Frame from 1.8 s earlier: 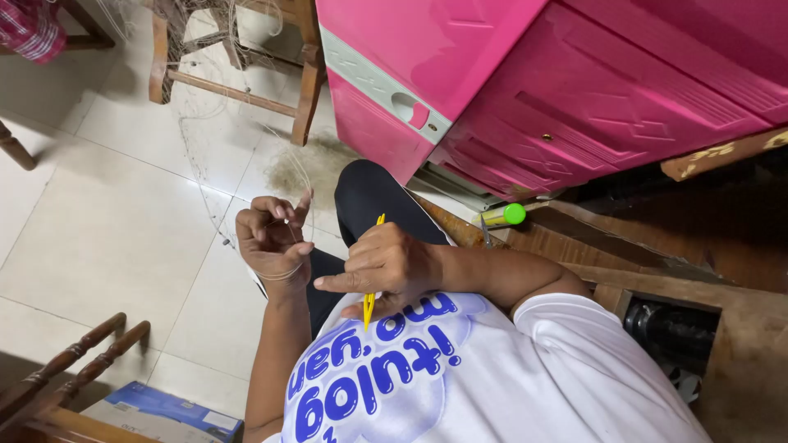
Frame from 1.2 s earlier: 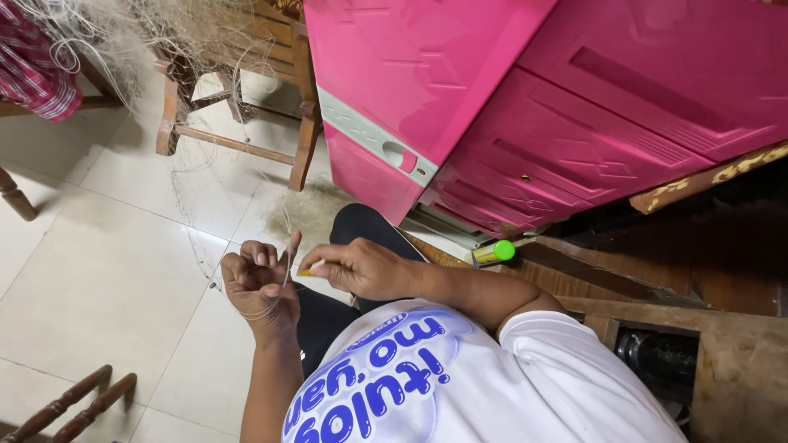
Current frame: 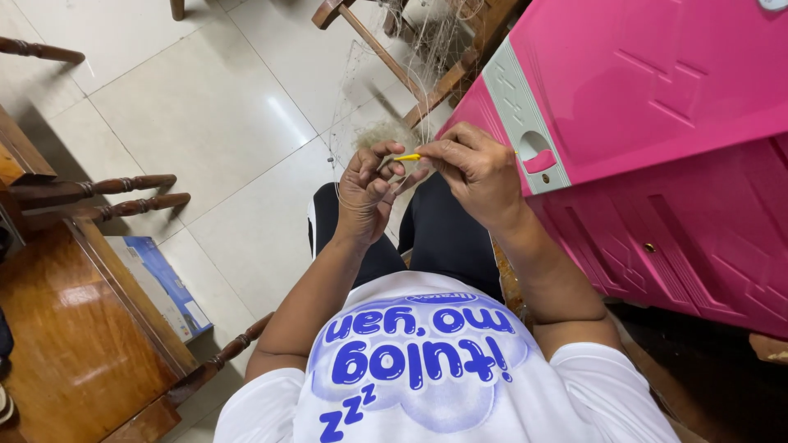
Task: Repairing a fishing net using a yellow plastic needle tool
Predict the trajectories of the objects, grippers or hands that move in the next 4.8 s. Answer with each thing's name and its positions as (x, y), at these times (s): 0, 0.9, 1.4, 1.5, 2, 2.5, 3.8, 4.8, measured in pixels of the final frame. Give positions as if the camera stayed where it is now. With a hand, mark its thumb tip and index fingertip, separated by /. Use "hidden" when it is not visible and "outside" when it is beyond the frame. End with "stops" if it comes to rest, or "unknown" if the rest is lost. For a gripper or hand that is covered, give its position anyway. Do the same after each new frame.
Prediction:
yellow plastic netting needle: (433, 155) (419, 174) (412, 171) (411, 173) (484, 207) (507, 247) (465, 239) (488, 148)
translucent fishing net: (400, 92) (413, 96) (411, 88) (412, 89) (417, 85) (406, 82) (417, 80) (430, 73)
left hand: (385, 179)/(368, 177) (355, 165)/(376, 176) (379, 186)/(385, 176) (393, 195)/(391, 172) (416, 203)/(383, 174) (392, 160)/(365, 167) (415, 165)/(375, 172) (407, 144)/(384, 169)
right hand: (422, 152)/(418, 154) (412, 175)/(420, 168) (409, 167)/(406, 156) (410, 169)/(408, 164) (503, 219)/(515, 219) (510, 266)/(520, 262) (427, 219)/(418, 218) (463, 147)/(444, 141)

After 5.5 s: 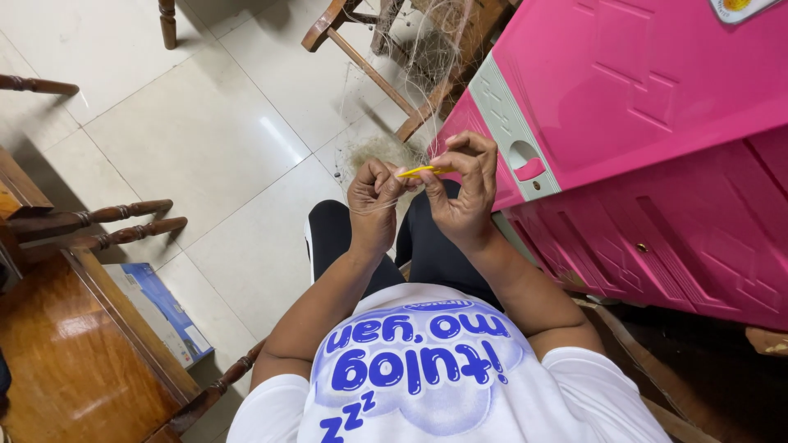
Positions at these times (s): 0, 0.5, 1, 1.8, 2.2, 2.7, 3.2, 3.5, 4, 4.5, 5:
yellow plastic netting needle: (428, 170) (409, 196) (474, 198) (455, 250) (518, 154) (500, 114) (437, 144) (333, 283) (317, 310) (457, 210) (469, 174)
translucent fishing net: (416, 98) (414, 97) (406, 99) (410, 94) (419, 94) (416, 92) (423, 84) (420, 94) (413, 96) (408, 90) (407, 91)
left hand: (402, 169)/(382, 192) (406, 174)/(380, 196) (409, 205)/(370, 187) (407, 183)/(381, 189) (422, 199)/(393, 182) (422, 205)/(399, 186) (425, 197)/(396, 184) (419, 189)/(392, 180) (388, 177)/(390, 180) (373, 160)/(392, 171) (369, 162)/(385, 174)
right hand: (425, 170)/(434, 160) (409, 221)/(402, 212) (467, 204)/(468, 186) (420, 267)/(406, 252) (509, 158)/(476, 125) (477, 101)/(474, 112) (404, 150)/(405, 147) (327, 295)/(318, 291) (312, 319)/(301, 319) (456, 212)/(461, 203) (443, 168)/(430, 159)

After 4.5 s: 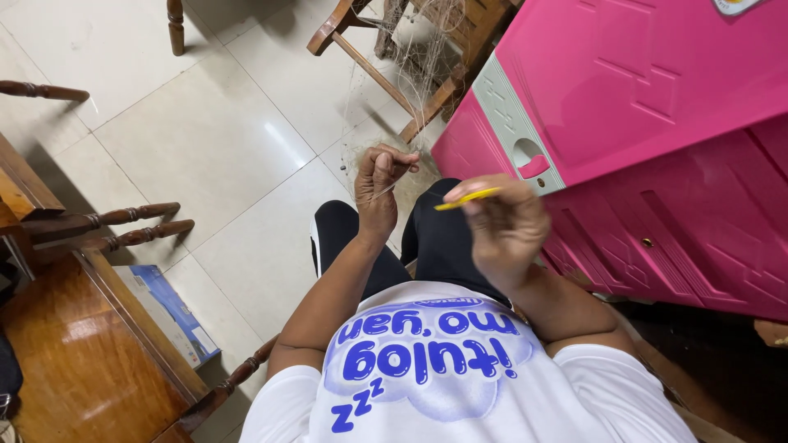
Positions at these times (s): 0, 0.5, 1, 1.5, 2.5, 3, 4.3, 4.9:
yellow plastic netting needle: (468, 198) (478, 165) (453, 159) (410, 217) (457, 212) (451, 238) (461, 242) (463, 235)
left hand: (382, 155)/(401, 166) (379, 157)/(395, 168) (383, 163)/(402, 172) (396, 163)/(406, 178) (405, 162)/(423, 174) (403, 165)/(407, 174) (417, 170)/(402, 150) (428, 167)/(417, 160)
right hand: (467, 200)/(472, 192) (453, 160)/(440, 151) (428, 159)/(425, 153) (403, 269)/(398, 267) (445, 204)/(445, 168) (409, 244)/(395, 216) (414, 253)/(392, 236) (413, 251)/(390, 239)

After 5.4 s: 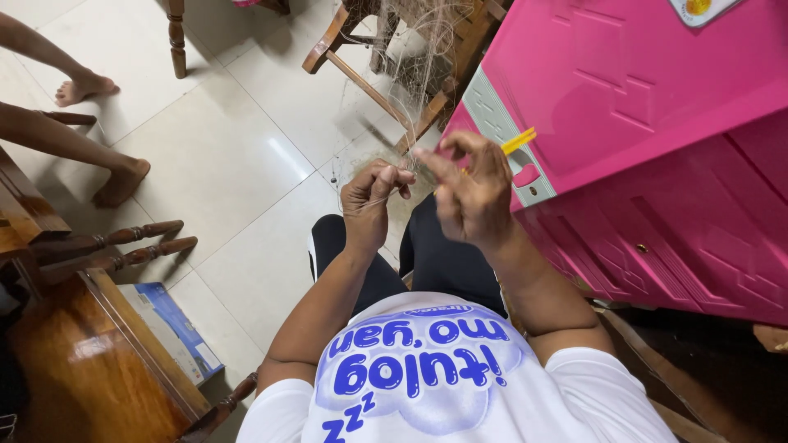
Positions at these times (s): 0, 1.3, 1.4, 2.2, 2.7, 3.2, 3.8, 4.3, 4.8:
yellow plastic netting needle: (499, 150) (434, 170) (431, 173) (464, 226) (460, 248) (441, 245) (465, 173) (442, 174) (421, 250)
translucent fishing net: (412, 98) (406, 113) (408, 114) (409, 110) (410, 109) (410, 102) (415, 103) stops
left hand: (391, 168)/(408, 175) (396, 178)/(414, 184) (396, 176)/(415, 181) (392, 175)/(413, 173) (406, 181)/(412, 171) (408, 200)/(402, 192) (390, 174)/(390, 177) (397, 179)/(396, 180) (421, 197)/(416, 195)
right hand: (441, 184)/(417, 149) (403, 183)/(396, 172) (405, 187)/(396, 177) (438, 212)/(443, 178) (414, 242)/(409, 240) (392, 251)/(379, 235) (430, 169)/(428, 161) (409, 185)/(407, 177) (412, 301)/(407, 301)

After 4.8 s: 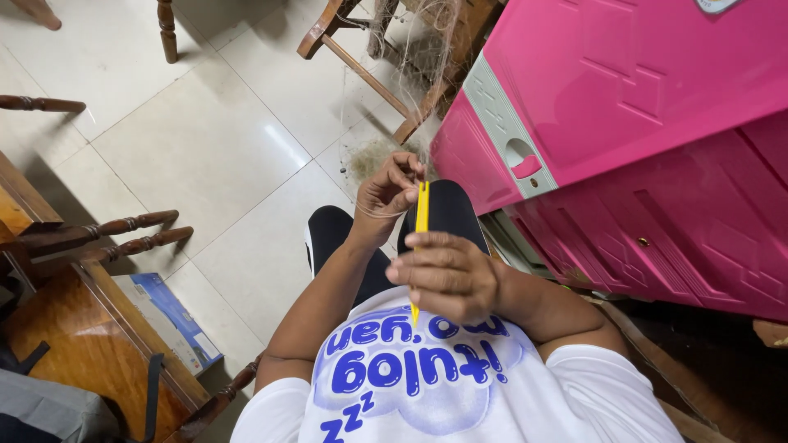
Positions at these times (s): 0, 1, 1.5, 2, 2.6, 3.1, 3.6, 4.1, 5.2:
yellow plastic netting needle: (420, 251) (462, 197) (447, 198) (459, 191) (467, 195) (469, 198) (465, 198) (457, 201) (385, 96)
translucent fishing net: (416, 92) (408, 103) (428, 103) (447, 100) (460, 97) (456, 99) (448, 93) (439, 91) (373, 75)
left hand: (419, 192)/(414, 189) (408, 243)/(391, 147) (411, 227)/(388, 146) (405, 187)/(392, 155) (419, 167)/(422, 124) (420, 161)/(424, 151) (401, 156)/(408, 153) (366, 160)/(379, 169) (363, 169)/(371, 171)
right hand: (410, 304)/(405, 303) (440, 175)/(452, 159) (424, 175)/(423, 169) (444, 164)/(444, 160) (452, 175)/(450, 172) (457, 177)/(452, 173) (454, 173)/(448, 169) (444, 172)/(439, 169) (368, 142)/(376, 147)

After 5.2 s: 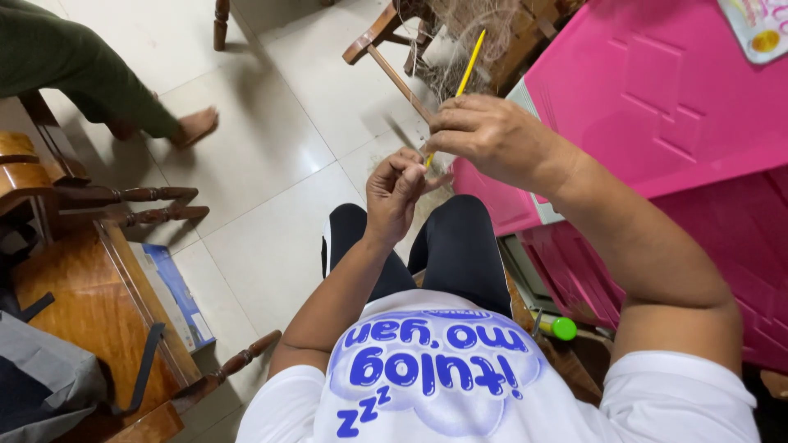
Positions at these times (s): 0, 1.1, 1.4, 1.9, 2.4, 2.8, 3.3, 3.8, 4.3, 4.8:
yellow plastic netting needle: (457, 98) (442, 115) (419, 127) (387, 77) (361, 120) (336, 105) (355, 69) (426, 95) (460, 165) (459, 161)
translucent fishing net: (443, 80) (440, 87) (445, 81) (432, 129) (423, 155) (429, 186) (434, 166) (419, 143) (428, 96) (434, 100)
left hand: (417, 164)/(423, 169) (389, 178)/(402, 152) (369, 175)/(380, 145) (371, 174)/(374, 168) (396, 171)/(376, 174) (406, 168)/(383, 176) (418, 173)/(391, 179) (393, 154)/(367, 161) (392, 158)/(366, 163) (403, 168)/(377, 167)
right hand: (433, 138)/(438, 144) (429, 173)/(429, 154) (402, 174)/(401, 167) (378, 93)/(381, 72) (355, 129)/(366, 118) (327, 116)/(349, 107) (352, 88)/(364, 71) (379, 95)/(387, 84) (421, 157)/(416, 152) (425, 160)/(421, 160)

